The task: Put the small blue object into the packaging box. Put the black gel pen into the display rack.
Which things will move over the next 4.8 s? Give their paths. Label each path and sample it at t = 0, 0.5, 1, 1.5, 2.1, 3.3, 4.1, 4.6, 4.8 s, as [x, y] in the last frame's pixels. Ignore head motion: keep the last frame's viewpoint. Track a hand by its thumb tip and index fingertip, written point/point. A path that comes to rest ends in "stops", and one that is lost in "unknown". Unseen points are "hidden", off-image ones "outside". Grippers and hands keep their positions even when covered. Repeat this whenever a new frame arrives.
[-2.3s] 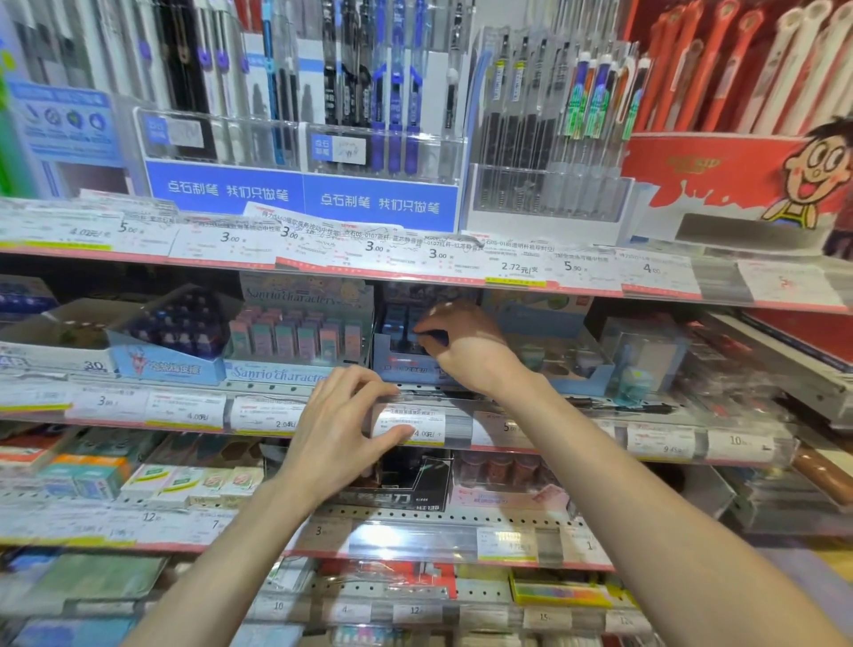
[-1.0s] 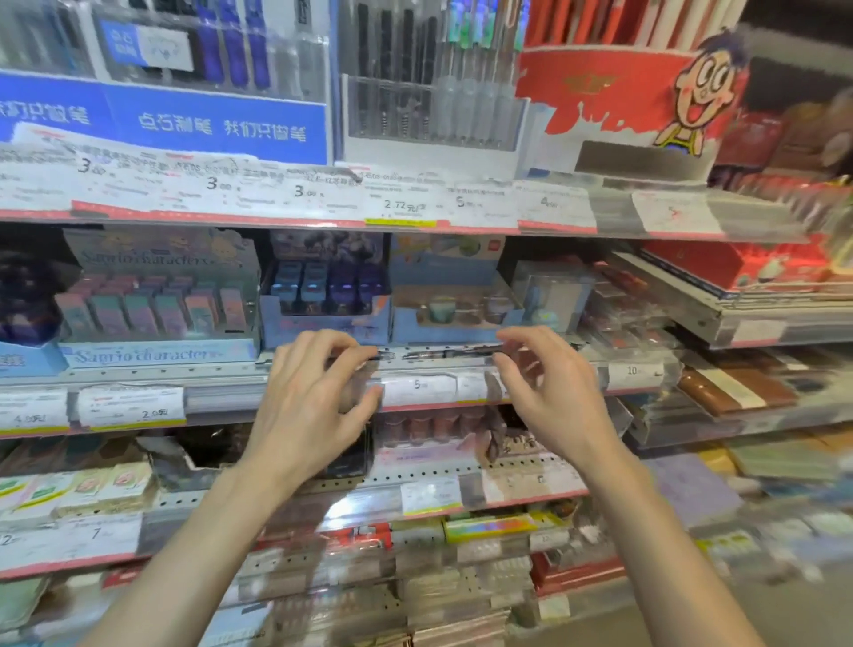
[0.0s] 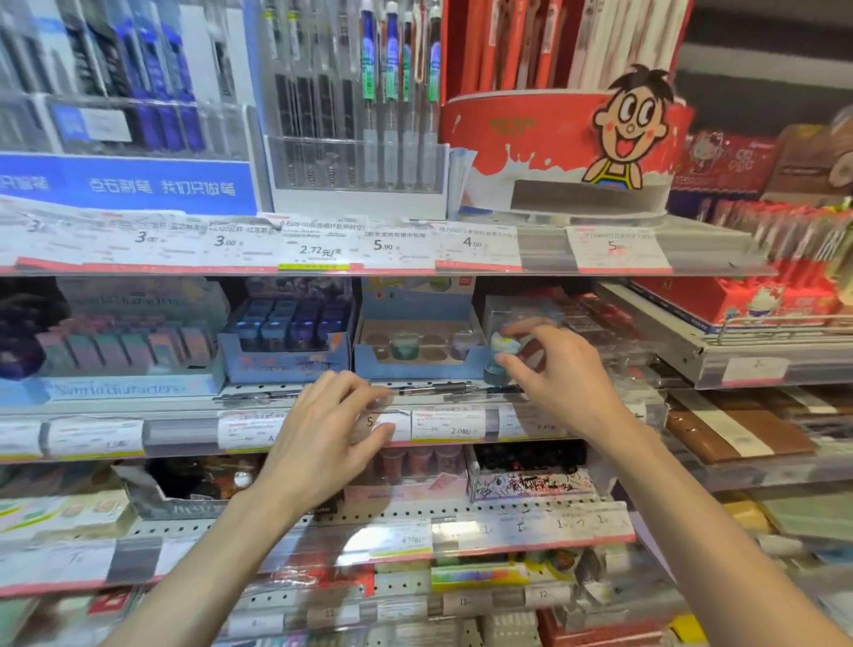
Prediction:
small pale blue cup-shaped item: [504, 347] [437, 336] [432, 345] [420, 342] stops
black gel pen: [271, 396] [271, 396] [271, 396] [271, 396] [271, 396] [213, 354] outside outside outside
left hand: [390, 425]/[383, 398] [373, 427]/[367, 398] [372, 426]/[366, 397] [358, 413]/[356, 382] [211, 396]/[219, 375] [202, 367]/[205, 372] outside outside outside
right hand: [499, 355]/[503, 339] [437, 339]/[437, 321] [434, 350]/[433, 335] [435, 353]/[436, 323] [369, 401]/[378, 381] [305, 347]/[298, 346] [67, 357]/[87, 330] outside outside

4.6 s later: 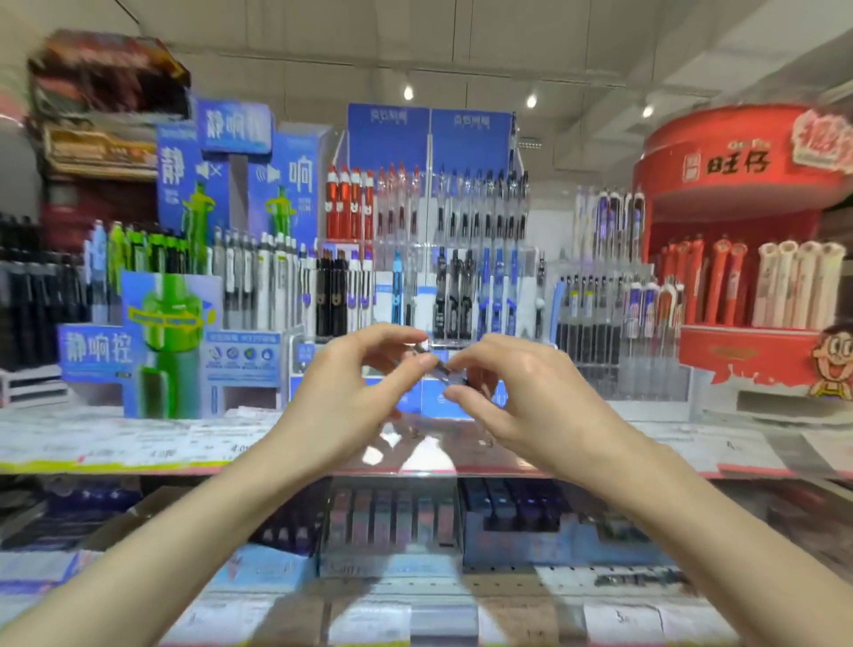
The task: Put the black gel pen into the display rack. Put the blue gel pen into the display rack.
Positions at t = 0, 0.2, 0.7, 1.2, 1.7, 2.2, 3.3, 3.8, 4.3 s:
black gel pen: [439, 365] [479, 319] [452, 265] [456, 294] [462, 311] stops
black gel pen: [640, 579] [640, 579] [640, 579] [640, 579] [640, 579] hidden [631, 576] [628, 556] [597, 555]
left hand: [428, 356]/[430, 338] [405, 354]/[407, 328] [398, 377]/[413, 339] [397, 377]/[412, 337] [401, 396]/[407, 361] [449, 576]/[450, 544] [613, 566]/[608, 559] [621, 556]/[613, 550] [590, 555]/[593, 548]
right hand: [445, 386]/[446, 371] [461, 296]/[467, 278] [441, 241]/[451, 235] [433, 290]/[447, 283] [438, 329]/[454, 297] [580, 579]/[579, 533] [668, 572]/[652, 563] [664, 548]/[645, 544] [631, 558]/[600, 538]

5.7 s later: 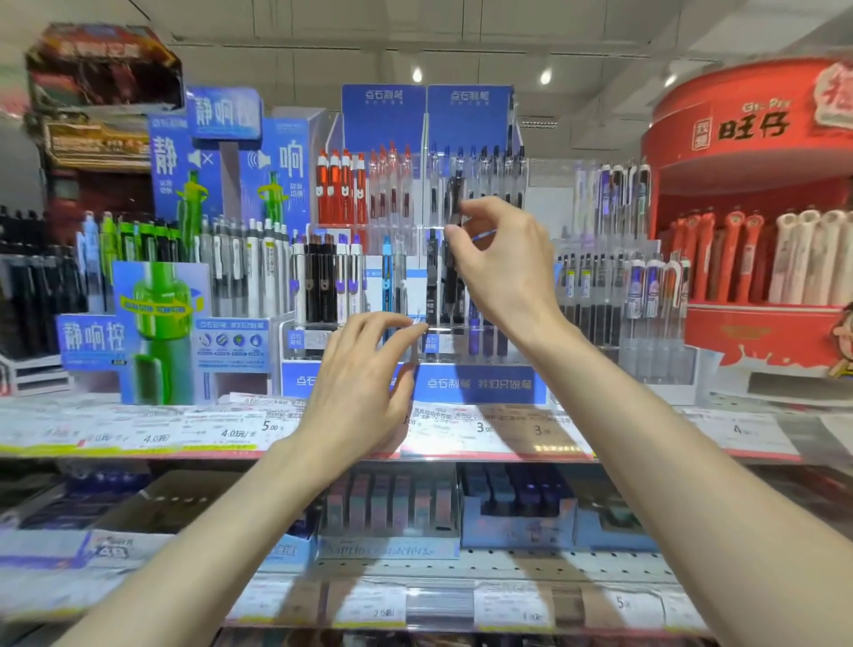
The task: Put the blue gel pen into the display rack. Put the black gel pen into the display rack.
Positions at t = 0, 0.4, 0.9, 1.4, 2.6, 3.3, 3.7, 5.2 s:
black gel pen: [453, 247] [443, 252] [446, 279] [448, 280] hidden hidden hidden [446, 277]
black gel pen: [759, 574] [759, 574] [759, 574] [759, 574] [759, 574] [747, 571] [737, 568] [490, 510]
left hand: [407, 368]/[417, 325] [407, 369]/[416, 325] [407, 369]/[416, 326] [410, 370]/[418, 325] [650, 624]/[633, 585] [724, 562]/[717, 568] [721, 559]/[715, 570] [472, 504]/[476, 498]
right hand: [450, 219]/[456, 201] [441, 222]/[448, 208] [444, 273]/[457, 266] [446, 288]/[455, 293] [825, 627]/[817, 590] [788, 562]/[774, 558] [774, 562]/[768, 562] [500, 526]/[495, 494]

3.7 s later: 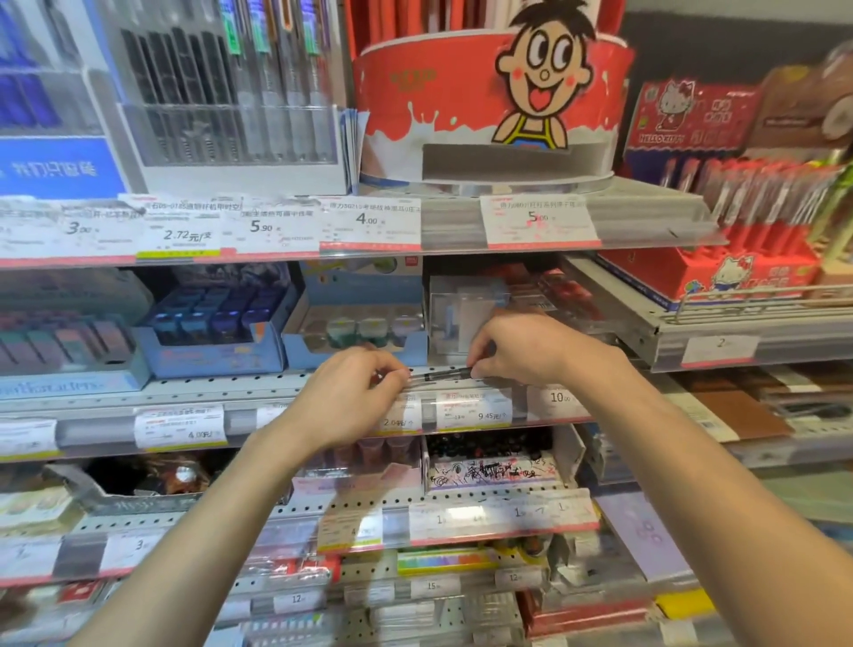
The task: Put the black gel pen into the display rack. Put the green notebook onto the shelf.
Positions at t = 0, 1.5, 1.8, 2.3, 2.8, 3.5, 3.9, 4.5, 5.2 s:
black gel pen: [440, 376] outside outside outside outside outside outside outside hidden
left hand: [405, 368]/[409, 379] outside outside outside outside outside outside outside outside
right hand: [470, 367]/[471, 369] outside outside outside outside outside outside outside [14, 635]/[73, 577]

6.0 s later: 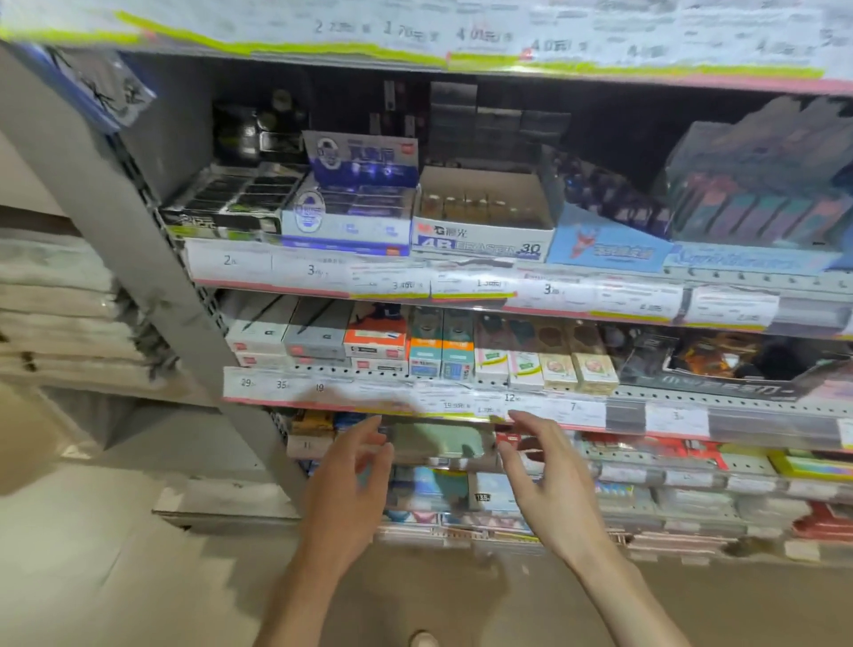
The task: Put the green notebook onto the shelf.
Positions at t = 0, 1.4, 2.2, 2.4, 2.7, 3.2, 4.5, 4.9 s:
green floral notebook: [437, 442] [432, 441] [427, 500] [422, 550] [449, 594] outside outside outside
left hand: [388, 448]/[382, 417] [402, 422]/[397, 409] [398, 497]/[395, 490] [387, 547]/[382, 547] [397, 592]/[395, 574] outside outside outside
right hand: [505, 446]/[506, 417] [469, 425]/[477, 425] [459, 505]/[465, 510] [459, 559]/[465, 562] [498, 617]/[505, 611] outside outside outside

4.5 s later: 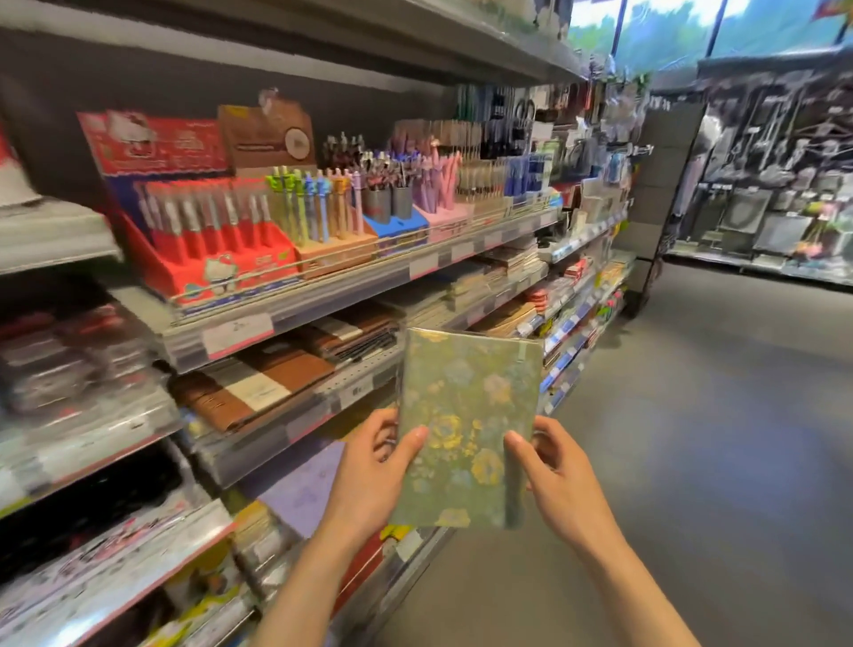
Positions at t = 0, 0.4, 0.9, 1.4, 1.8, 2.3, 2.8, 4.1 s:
green floral notebook: [468, 428] [500, 364] [457, 328] [434, 307] [435, 299] [419, 296] stops
left hand: [424, 429]/[420, 422] [478, 360]/[470, 362] [443, 320]/[440, 322] [438, 317]/[416, 302] [445, 297]/[421, 293] [427, 299]/[405, 295] [421, 298]/[404, 306] [410, 341]/[401, 335]
right hand: [505, 437]/[507, 430] [532, 356]/[529, 357] [482, 317]/[477, 322] [450, 283]/[446, 287] [459, 290]/[452, 281] [445, 287]/[435, 284] [439, 291]/[432, 291] [452, 323]/[443, 308]

